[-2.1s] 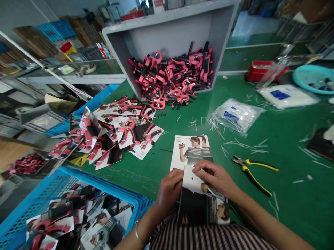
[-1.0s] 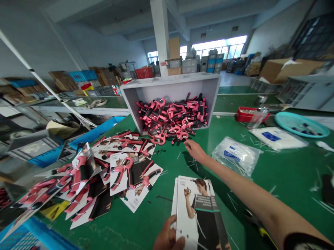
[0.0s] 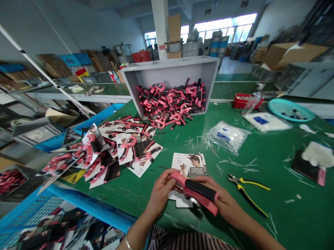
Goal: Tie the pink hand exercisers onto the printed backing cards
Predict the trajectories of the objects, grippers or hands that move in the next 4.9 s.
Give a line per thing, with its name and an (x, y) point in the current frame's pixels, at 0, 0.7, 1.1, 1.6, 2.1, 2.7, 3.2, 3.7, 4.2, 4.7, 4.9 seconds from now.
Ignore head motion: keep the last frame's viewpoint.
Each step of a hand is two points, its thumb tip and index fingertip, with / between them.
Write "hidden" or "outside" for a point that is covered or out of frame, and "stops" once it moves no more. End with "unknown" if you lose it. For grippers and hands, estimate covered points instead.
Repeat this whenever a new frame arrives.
pink hand exerciser: (192, 189) (192, 176) (193, 183) (193, 183) (194, 182) (193, 182) (192, 176) (189, 180) stops
left hand: (178, 177)/(181, 173) (192, 165)/(192, 161) (186, 179)/(188, 176) (192, 175)/(194, 175) (192, 175)/(194, 174) (189, 173)/(192, 176) (198, 193)/(198, 197) (185, 198)/(181, 193) (175, 194)/(179, 196) (183, 193)/(184, 192) (182, 192)/(183, 190)
right hand: (204, 195)/(193, 188) (197, 181)/(196, 182) (200, 182)/(201, 184) (194, 178)/(193, 180) (195, 180)/(192, 181) (193, 177)/(192, 180) (194, 175)/(192, 175) (193, 196)/(191, 197) (188, 194)/(186, 196) (186, 194)/(187, 192) (188, 194)/(190, 197)

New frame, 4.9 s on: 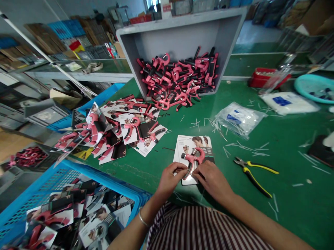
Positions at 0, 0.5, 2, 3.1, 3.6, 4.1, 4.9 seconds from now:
printed backing card: (193, 161) (192, 161) (193, 162) (198, 156) (197, 156) (194, 143) (185, 144)
pink hand exerciser: (195, 160) (195, 160) (192, 164) (196, 165) (196, 164) (191, 145) (188, 145)
yellow and black cutting pliers: (249, 168) (249, 168) hidden (217, 180) (215, 180) (208, 188) (199, 198)
left hand: (187, 171)/(188, 170) (187, 172)/(189, 172) (187, 161)/(187, 159) (193, 168)/(190, 160) (193, 165)/(190, 156) (184, 148)/(183, 145) (182, 148)/(178, 144)

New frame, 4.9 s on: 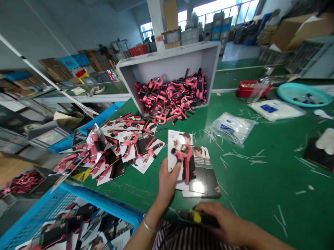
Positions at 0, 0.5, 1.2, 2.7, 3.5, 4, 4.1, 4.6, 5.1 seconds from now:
printed backing card: (181, 159) (118, 138) stops
pink hand exerciser: (184, 159) (123, 139) (125, 136) stops
yellow and black cutting pliers: (197, 217) (255, 180) stops
printed backing card: (199, 174) (199, 174) (200, 167) (199, 171) (194, 170) (194, 171) (191, 168) (185, 168) (184, 169)
white zip tie: hidden hidden hidden (220, 148) (207, 174) (218, 166) (217, 164) (201, 160) (198, 165)
left hand: (178, 164)/(174, 159) (143, 149)/(127, 144) (188, 172)/(183, 174) (187, 172)/(184, 174) (202, 187)/(202, 189) (183, 169)/(180, 166) (180, 167)/(179, 165) (175, 166)/(176, 162) unknown
right hand: (201, 227)/(196, 221) (254, 177)/(253, 170) (230, 152)/(232, 153) (225, 157)/(224, 159) (218, 169)/(210, 174) (215, 168)/(214, 170) (216, 163)/(215, 165) (198, 161)/(196, 161) (193, 167)/(190, 167)

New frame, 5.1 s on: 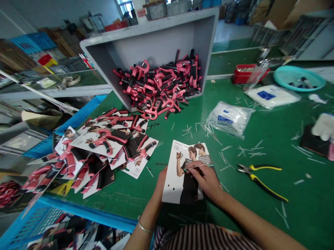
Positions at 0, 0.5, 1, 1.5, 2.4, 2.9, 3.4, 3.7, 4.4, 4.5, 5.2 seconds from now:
printed backing card: (182, 174) (185, 179) (184, 178) (182, 178) (192, 181) (196, 175) (191, 164) (200, 182) (201, 190) (203, 192) (212, 201)
white zip tie: (197, 167) (194, 168) (191, 168) (187, 167) (197, 190) (197, 179) hidden hidden hidden hidden hidden
white zip tie: hidden hidden hidden hidden hidden (230, 133) (237, 126) (220, 136) (198, 174) (198, 172) (198, 177)
right hand: (192, 169)/(189, 169) (192, 169)/(189, 169) (191, 170)/(188, 169) (190, 173)/(184, 174) (225, 138)/(218, 138) (229, 133)/(229, 134) (244, 125)/(242, 124) (227, 140)/(223, 139) (208, 172)/(210, 174) (201, 168)/(203, 171) (199, 178)/(199, 179)

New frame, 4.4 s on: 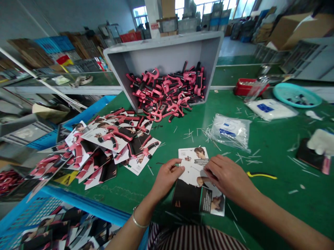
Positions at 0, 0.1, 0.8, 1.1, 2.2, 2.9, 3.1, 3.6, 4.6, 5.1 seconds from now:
printed backing card: (199, 187) (200, 188) (208, 200) (212, 214) (202, 199) (195, 174) (196, 178) (193, 174) (195, 180) (196, 180)
pink hand exerciser: hidden hidden hidden hidden hidden (172, 109) (173, 108) (180, 128) (192, 177) (195, 175)
white zip tie: (197, 169) (197, 167) (197, 173) (204, 183) (204, 175) (191, 182) (196, 187) (194, 191) (194, 191) hidden
left hand: (186, 168)/(186, 164) (188, 168)/(189, 163) (189, 183)/(189, 182) (186, 209)/(194, 212) (181, 172)/(183, 172) (184, 185)/(180, 171) (185, 196)/(180, 179) (168, 149)/(171, 145) (182, 164)/(187, 161) (194, 170)/(196, 171)
right hand: (206, 171)/(208, 173) (200, 167)/(202, 170) (198, 177)/(197, 178) (198, 189)/(198, 188) (191, 185)/(191, 182) (180, 126)/(176, 125) (168, 122)/(167, 119) (189, 139)/(186, 133) (205, 189)/(201, 185) (198, 178)/(196, 179)

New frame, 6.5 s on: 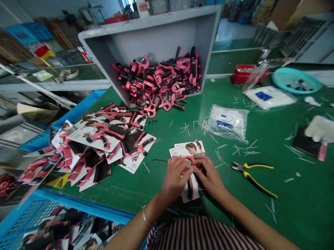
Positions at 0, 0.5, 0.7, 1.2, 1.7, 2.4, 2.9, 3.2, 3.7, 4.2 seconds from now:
printed backing card: (193, 175) (191, 172) (191, 171) (191, 173) (191, 172) (191, 173) (192, 173) (191, 173) (190, 172) (185, 167)
pink hand exerciser: (191, 170) (189, 174) (189, 173) (189, 174) (191, 173) (191, 174) (192, 174) (192, 174) (191, 172) (184, 165)
left hand: (193, 170)/(194, 173) (195, 194)/(184, 180) (183, 192)/(183, 190) (187, 186)/(189, 185) (186, 187)/(186, 189) (188, 189)/(189, 190) (191, 191)/(193, 193) (190, 192)/(189, 198) (193, 194)/(187, 181) (168, 172)/(165, 165)
right hand: (195, 167)/(192, 165) (199, 182)/(195, 182) (195, 194)/(193, 194) (191, 184)/(189, 186) (203, 193)/(203, 194) (197, 187)/(199, 190) (195, 190)/(196, 193) (194, 194)/(196, 195) (193, 188)/(193, 191) (236, 185)/(240, 162)

